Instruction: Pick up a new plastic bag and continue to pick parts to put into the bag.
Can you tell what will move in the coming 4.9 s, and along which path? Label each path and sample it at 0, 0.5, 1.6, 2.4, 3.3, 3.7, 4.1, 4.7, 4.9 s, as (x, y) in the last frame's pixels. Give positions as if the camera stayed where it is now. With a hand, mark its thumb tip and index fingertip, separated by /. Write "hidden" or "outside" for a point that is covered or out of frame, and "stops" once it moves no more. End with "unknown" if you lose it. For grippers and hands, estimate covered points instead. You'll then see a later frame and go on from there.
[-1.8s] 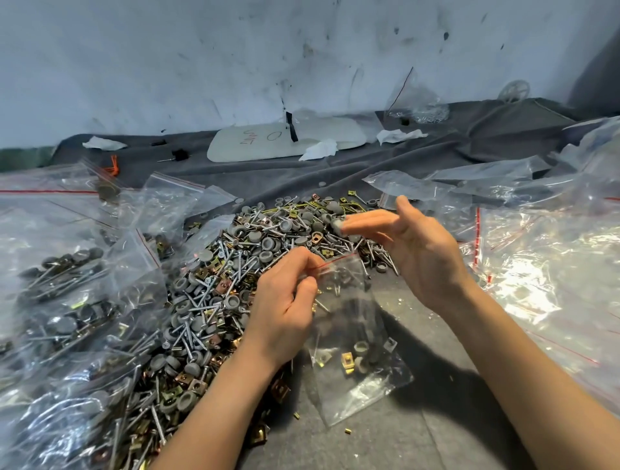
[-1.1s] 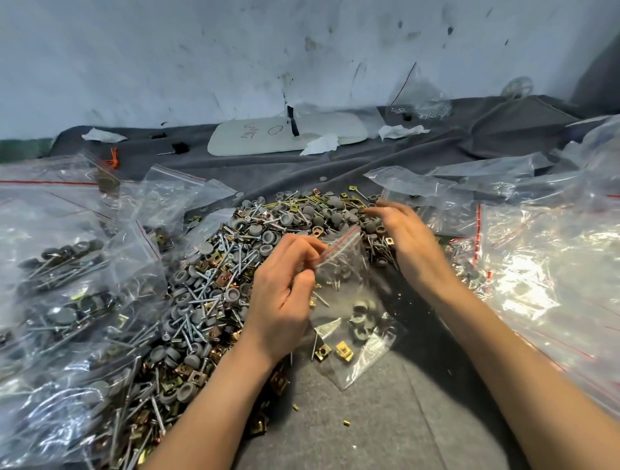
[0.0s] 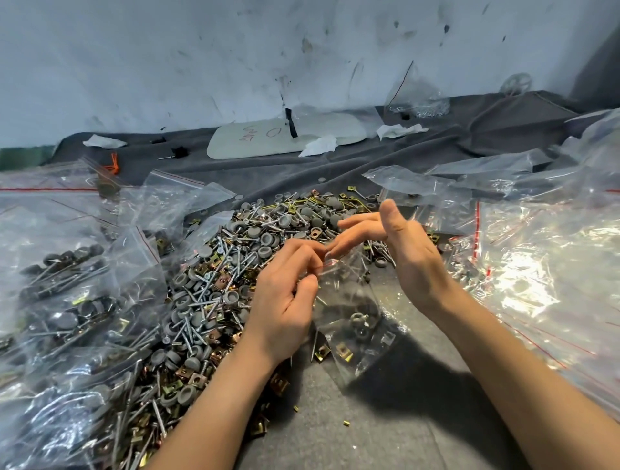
small clear zip bag with parts: (351, 320) (347, 307) (338, 299) (347, 304) (342, 292) (342, 293) (349, 299) (331, 283) (331, 282)
left hand: (313, 272)/(318, 279) (304, 265)/(315, 271) (294, 253)/(306, 258) (312, 256)/(323, 248) (305, 254)/(316, 249) (308, 258)/(318, 253) (318, 265)/(328, 263) (296, 253)/(308, 249) (297, 252)/(309, 248)
right hand: (386, 201)/(333, 250) (355, 221)/(342, 243) (360, 256)/(363, 247) (367, 231)/(367, 230) (352, 252)/(353, 247) (358, 235)/(359, 224) (355, 219)/(352, 212) (355, 280)/(355, 276) (359, 242)/(359, 238)

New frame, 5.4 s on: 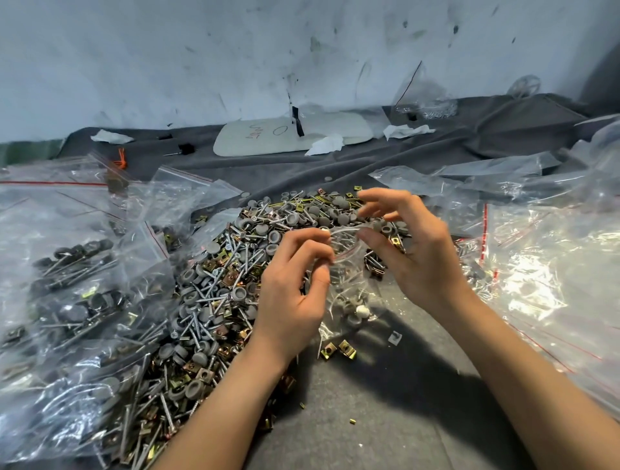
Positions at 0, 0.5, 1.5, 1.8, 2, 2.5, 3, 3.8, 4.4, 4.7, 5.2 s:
small clear zip bag with parts: (349, 289) (339, 280) (347, 290) (347, 285) (345, 280) (345, 282) (353, 295) (346, 283) (347, 283) (350, 290) (344, 280)
left hand: (321, 260)/(331, 258) (305, 250)/(317, 246) (328, 264)/(336, 263) (320, 259)/(329, 259) (316, 254)/(324, 251) (316, 255)/(325, 253) (334, 268)/(341, 266) (317, 260)/(329, 257) (319, 260)/(330, 257) (329, 264)/(337, 261) (311, 255)/(323, 251)
right hand: (359, 228)/(361, 194) (365, 262)/(360, 258) (356, 226)/(360, 205) (387, 206)/(383, 199) (375, 253)/(374, 248) (382, 239)/(381, 238) (363, 221)/(347, 201) (373, 258)/(374, 257) (381, 243)/(383, 237) (368, 224)/(361, 219) (363, 269)/(359, 264)

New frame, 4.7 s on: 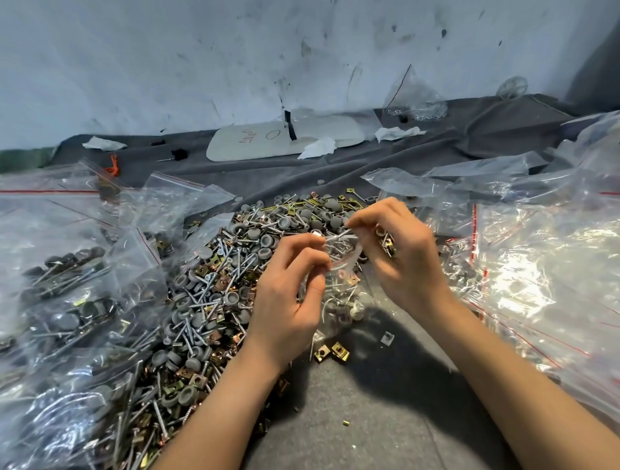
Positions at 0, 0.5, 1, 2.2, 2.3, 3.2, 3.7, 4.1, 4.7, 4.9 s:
small clear zip bag with parts: (341, 293) (335, 283) (328, 289) (330, 288) (330, 289) (332, 289) (332, 289) (336, 297) (331, 288) (330, 287)
left hand: (320, 267)/(328, 264) (302, 259)/(313, 254) (298, 257)/(310, 253) (307, 262)/(317, 256) (307, 261)/(318, 256) (306, 263)/(317, 257) (309, 262)/(318, 258) (320, 267)/(328, 264) (304, 258)/(316, 257) (305, 259)/(315, 256)
right hand: (358, 227)/(350, 222) (356, 271)/(351, 266) (341, 281)/(348, 272) (384, 278)/(379, 273) (383, 273)/(384, 265) (379, 264)/(383, 263) (366, 266)/(373, 257) (347, 235)/(346, 225) (366, 255)/(362, 241) (371, 252)/(366, 238)

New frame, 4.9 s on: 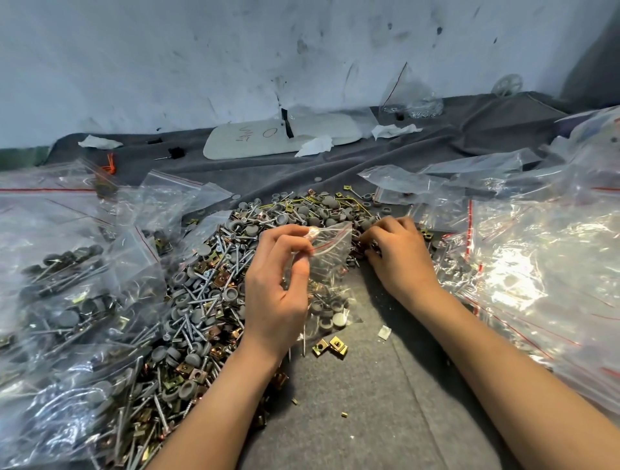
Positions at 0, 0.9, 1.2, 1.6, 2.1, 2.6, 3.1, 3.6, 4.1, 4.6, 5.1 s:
left hand: (303, 254)/(313, 252) (304, 255)/(315, 252) (304, 255)/(315, 252) (306, 256)/(318, 253) (307, 257)/(318, 253) (304, 255)/(316, 252) (305, 256)/(316, 253) (307, 256)/(318, 255) (305, 254)/(316, 252) (298, 253)/(310, 250) (312, 262)/(324, 259)
right hand: (368, 248)/(363, 235) (362, 251)/(357, 243) (363, 251)/(358, 245) (364, 217)/(356, 207) (376, 205)/(371, 175) (365, 247)/(360, 238) (363, 246)/(360, 236) (368, 209)/(368, 205) (364, 234)/(358, 232) (334, 269)/(338, 252) (365, 213)/(365, 209)

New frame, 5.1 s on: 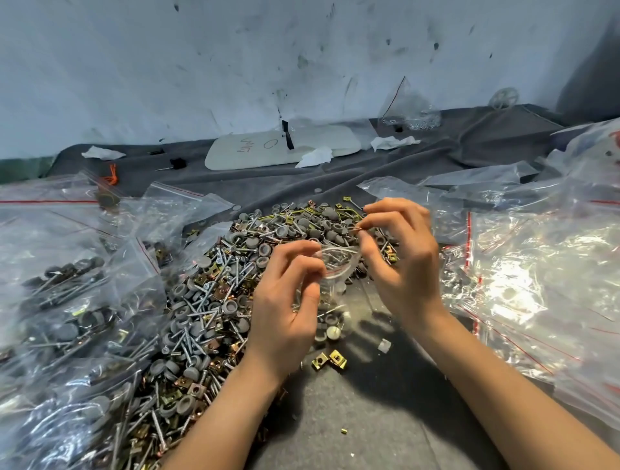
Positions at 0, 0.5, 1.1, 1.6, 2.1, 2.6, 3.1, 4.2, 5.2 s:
small clear zip bag with parts: (332, 296) (327, 296) (317, 293) (317, 296) (319, 297) (324, 292) (345, 282) (373, 343) (372, 351)
left hand: (312, 275)/(323, 272) (300, 267)/(312, 264) (286, 263)/(299, 261) (288, 265)/(301, 262) (293, 264)/(305, 262) (299, 255)/(314, 252) (317, 242)/(312, 173) (350, 283)/(355, 290) (369, 298)/(365, 297)
right hand: (364, 226)/(364, 223) (346, 248)/(340, 245) (327, 267)/(318, 258) (325, 268)/(314, 252) (342, 243)/(323, 239) (343, 252)/(339, 242) (382, 227)/(386, 213) (367, 300)/(376, 299) (378, 306)/(388, 302)

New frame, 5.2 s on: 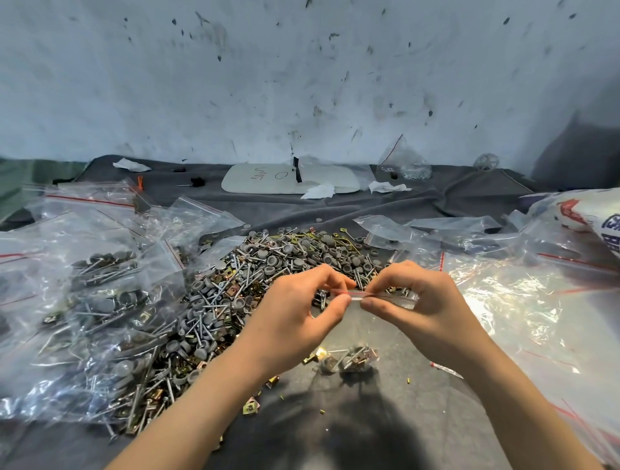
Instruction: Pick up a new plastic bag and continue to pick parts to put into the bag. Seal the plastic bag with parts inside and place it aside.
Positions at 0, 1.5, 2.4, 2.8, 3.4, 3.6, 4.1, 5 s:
small clear zip bag with parts: (351, 334) (337, 342) hidden hidden hidden hidden hidden hidden
small empty clear zip bag: hidden hidden hidden hidden hidden (422, 294) (416, 299) (365, 258)
left hand: (352, 296)/(349, 296) (355, 306)/(342, 317) (154, 208)/(127, 186) unknown
right hand: (358, 302)/(365, 299) (363, 311)/(360, 311) (327, 312)/(328, 319) (387, 279)/(391, 278) (394, 274)/(409, 274) (398, 274)/(413, 274) (417, 269)/(413, 271) (378, 255)/(379, 254)

